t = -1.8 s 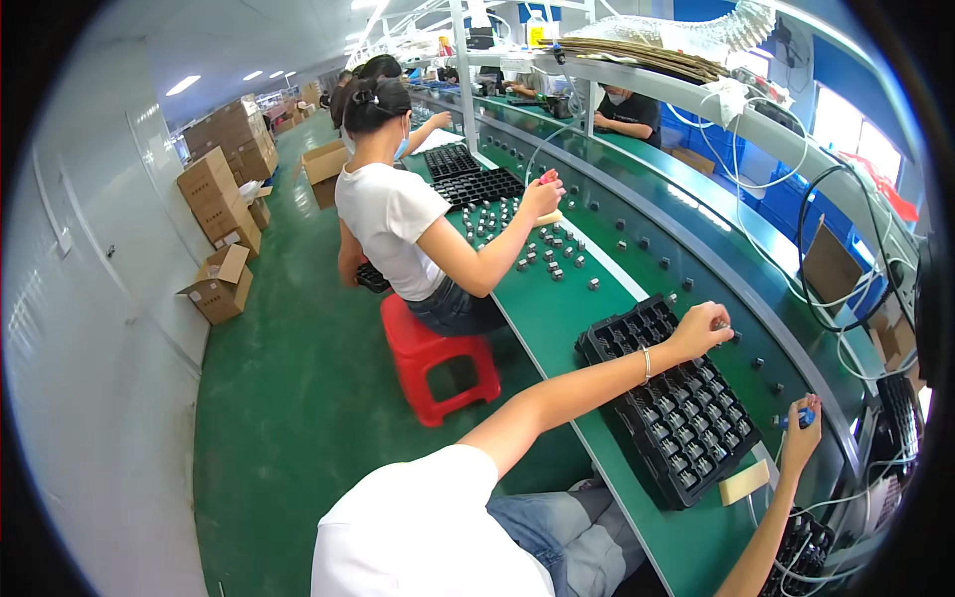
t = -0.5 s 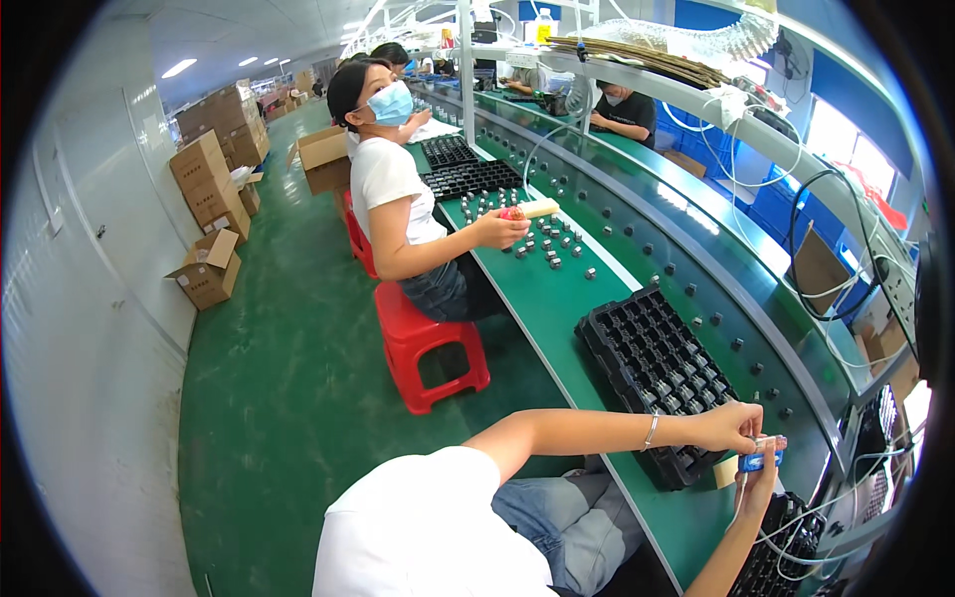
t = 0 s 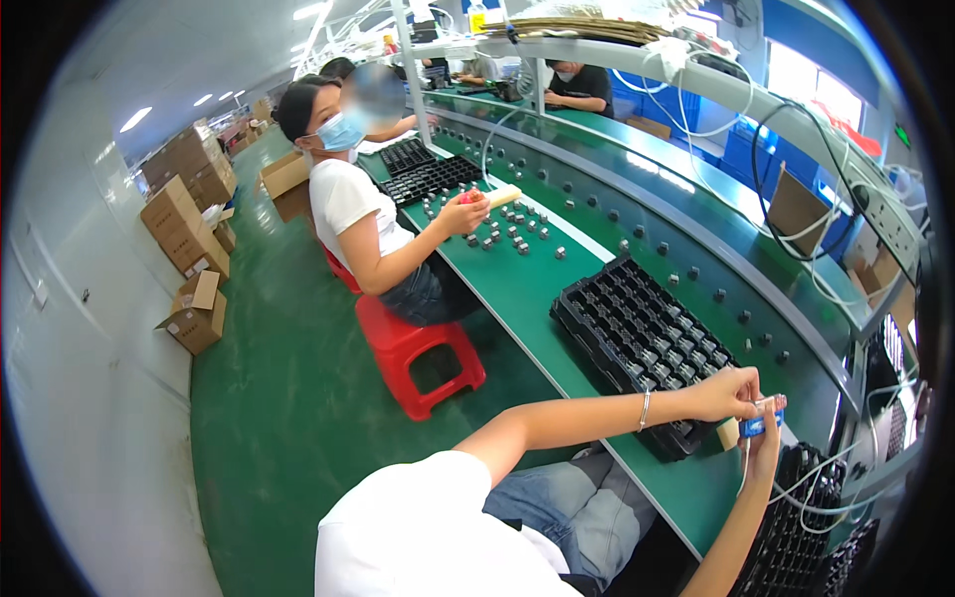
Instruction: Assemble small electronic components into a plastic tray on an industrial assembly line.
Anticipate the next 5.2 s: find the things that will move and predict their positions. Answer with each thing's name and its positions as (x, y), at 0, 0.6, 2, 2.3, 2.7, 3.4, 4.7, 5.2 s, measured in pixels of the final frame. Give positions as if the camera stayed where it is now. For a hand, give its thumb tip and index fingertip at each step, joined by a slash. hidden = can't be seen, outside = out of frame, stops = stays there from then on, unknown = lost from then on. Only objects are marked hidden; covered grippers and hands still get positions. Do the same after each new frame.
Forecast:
blue and orange corded handheld tool: (760, 421) (746, 424) (755, 410) (769, 426) (766, 423) (771, 407) (758, 386) (760, 394)
right hand: (769, 407)/(765, 400) (758, 413)/(757, 403) (739, 421)/(757, 415) (751, 419)/(770, 419) (754, 417)/(771, 415) (754, 402)/(771, 400) (735, 393)/(750, 390) (745, 398)/(756, 402)

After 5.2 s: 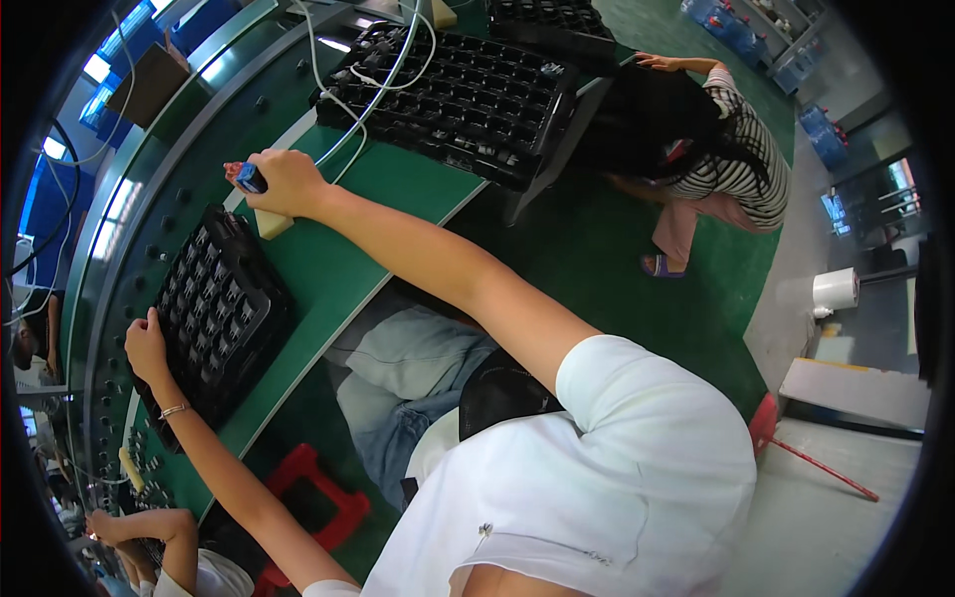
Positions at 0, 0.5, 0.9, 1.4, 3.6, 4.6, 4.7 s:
blue and orange corded handheld tool: (246, 176) (246, 179) (267, 172) (284, 150) (273, 172) (281, 163) (280, 164)
left hand: (148, 309)/(147, 330) (155, 301)/(151, 321) (164, 298)/(160, 314) (161, 286)/(158, 295) unknown
right hand: (247, 198)/(257, 179) (251, 195)/(261, 176) (264, 191)/(271, 172) (268, 171)/(275, 152) (269, 197)/(268, 172) (271, 184)/(272, 168) (271, 185)/(271, 169)

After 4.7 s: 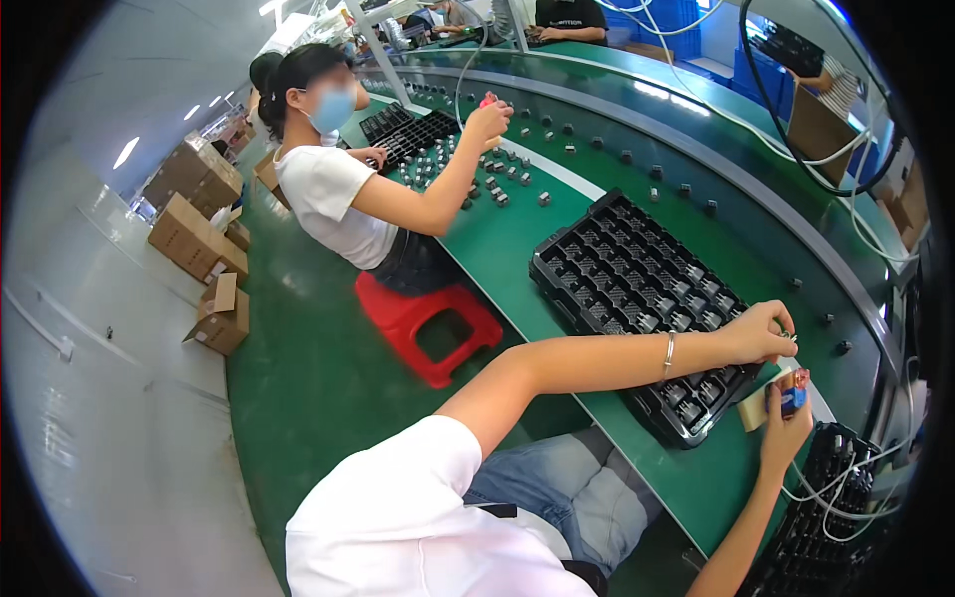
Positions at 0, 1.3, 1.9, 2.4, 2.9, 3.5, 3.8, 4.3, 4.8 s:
blue and orange corded handheld tool: (792, 394) (797, 396) (793, 392) (792, 392) (790, 392) (809, 398) (812, 402) (802, 403) (801, 390)
small black pronged component: (785, 334) (775, 349) (776, 344) (774, 346) (774, 346) (790, 386) (784, 388) (783, 392) hidden
left hand: (791, 346)/(789, 346) (783, 336)/(785, 346) (780, 333)/(782, 341) (780, 335)/(782, 343) (781, 336)/(781, 345) (782, 392)/(778, 382) (781, 391)/(770, 384) (782, 393)/(767, 393) (786, 359)/(775, 365)
right hand: (778, 388)/(789, 381) (779, 396)/(800, 387) (774, 394)/(796, 383) (773, 395)/(797, 383) (772, 396)/(794, 384) (811, 392)/(805, 378) (814, 394)/(807, 383) (803, 396)/(794, 384) (779, 392)/(796, 391)

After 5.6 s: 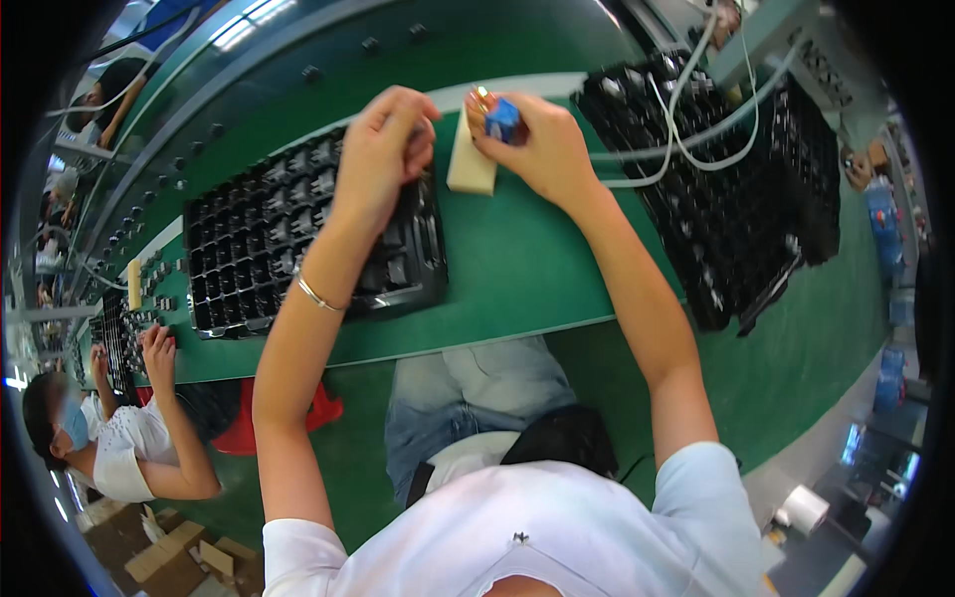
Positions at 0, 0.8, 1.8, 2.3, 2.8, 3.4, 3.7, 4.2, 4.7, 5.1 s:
blue and orange corded handheld tool: (497, 116) (461, 39) (507, 111) (524, 115) (514, 119) (503, 125) (503, 121) (490, 121) (492, 25) (486, 30)
small black pronged component: hidden (448, 102) (468, 128) hidden hidden hidden hidden hidden (288, 277) (275, 239)
left hand: (420, 97)/(434, 117) (440, 94)/(450, 93) (481, 137)/(454, 132) (289, 282)/(257, 299) (301, 283)/(279, 299) (296, 292)/(275, 307) (289, 288)/(273, 303) (290, 286)/(273, 304) (300, 275)/(277, 282) (290, 249)/(279, 233)
right hand: (479, 142)/(495, 112) (448, 57)/(466, 48) (497, 109)/(473, 107) (493, 129)/(511, 97) (488, 143)/(509, 104) (485, 149)/(500, 116) (485, 145)/(500, 114) (474, 137)/(484, 103) (482, 37)/(487, 15) (480, 39)/(486, 24)

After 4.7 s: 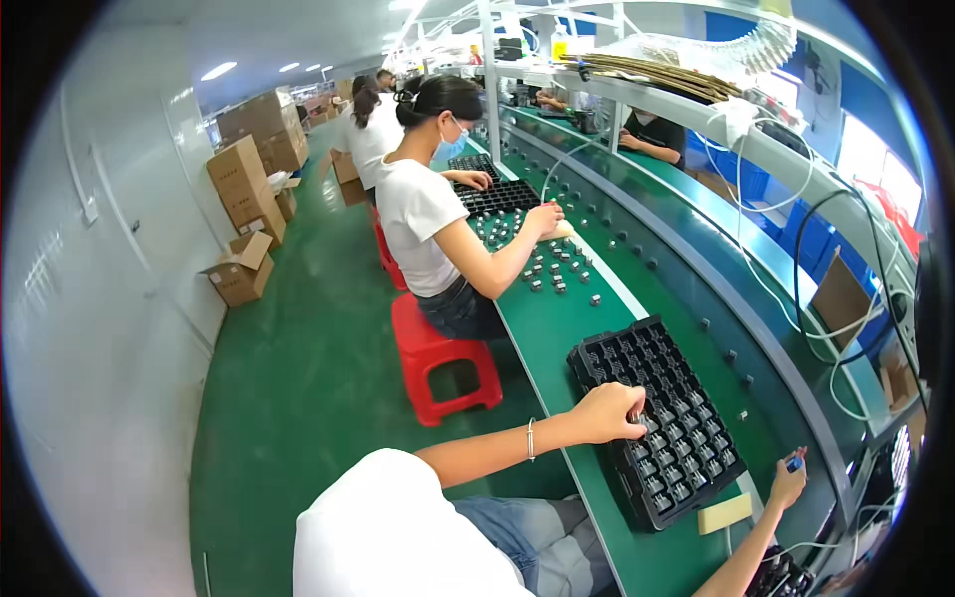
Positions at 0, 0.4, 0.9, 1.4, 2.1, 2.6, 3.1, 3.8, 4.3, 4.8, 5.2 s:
blue and orange corded handheld tool: (794, 463) (790, 461) (760, 491) (739, 513) (739, 506) (753, 526) (745, 512) (752, 511) (743, 514) (743, 515) (755, 519)
small black pronged component: (637, 418) (673, 412) (724, 476) (723, 499) (730, 492) hidden hidden hidden hidden hidden hidden
left hand: (641, 428)/(631, 409) (671, 426)/(675, 413) (719, 487)/(720, 471) (714, 510)/(721, 496) (720, 509)/(725, 489) (662, 543)/(699, 509) unknown
right hand: (785, 462)/(800, 454) (783, 462)/(794, 459) (771, 479)/(765, 471) (755, 502)/(746, 492) (746, 502)/(741, 486) (740, 515)/(762, 511) (729, 510)/(751, 506) (733, 510)/(753, 508) (726, 512)/(746, 512) (727, 514)/(746, 511) (740, 513)/(755, 515)

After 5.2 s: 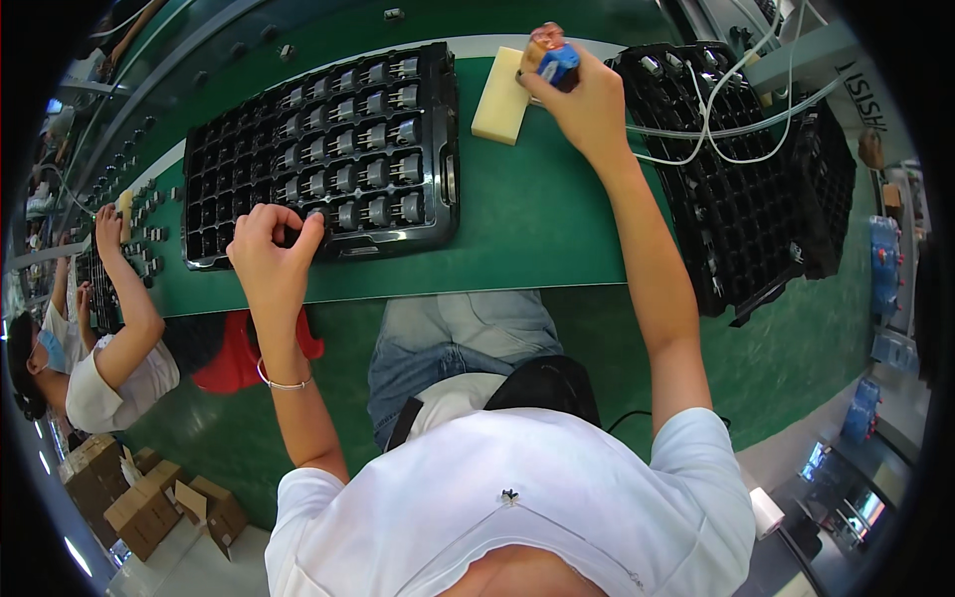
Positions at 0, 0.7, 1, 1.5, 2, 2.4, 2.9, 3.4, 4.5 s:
blue and orange corded handheld tool: (554, 60) (525, 75) (529, 73) (529, 75) (528, 78) (522, 77) (530, 75) (528, 73) (520, 73)
left hand: (317, 217)/(292, 232) (236, 545)/(378, 433) outside/(457, 550) outside/(559, 540) outside/(516, 550) (419, 308)/(407, 220) (293, 228)/(286, 217) (369, 188)/(351, 185) (448, 110)/(438, 69)
right hand: (524, 76)/(548, 57) (506, 96)/(526, 66) (507, 95)/(527, 66) (512, 98)/(529, 69) (513, 99)/(528, 68) (507, 100)/(521, 68) (516, 97)/(532, 66) (511, 97)/(530, 69) (507, 98)/(523, 73)

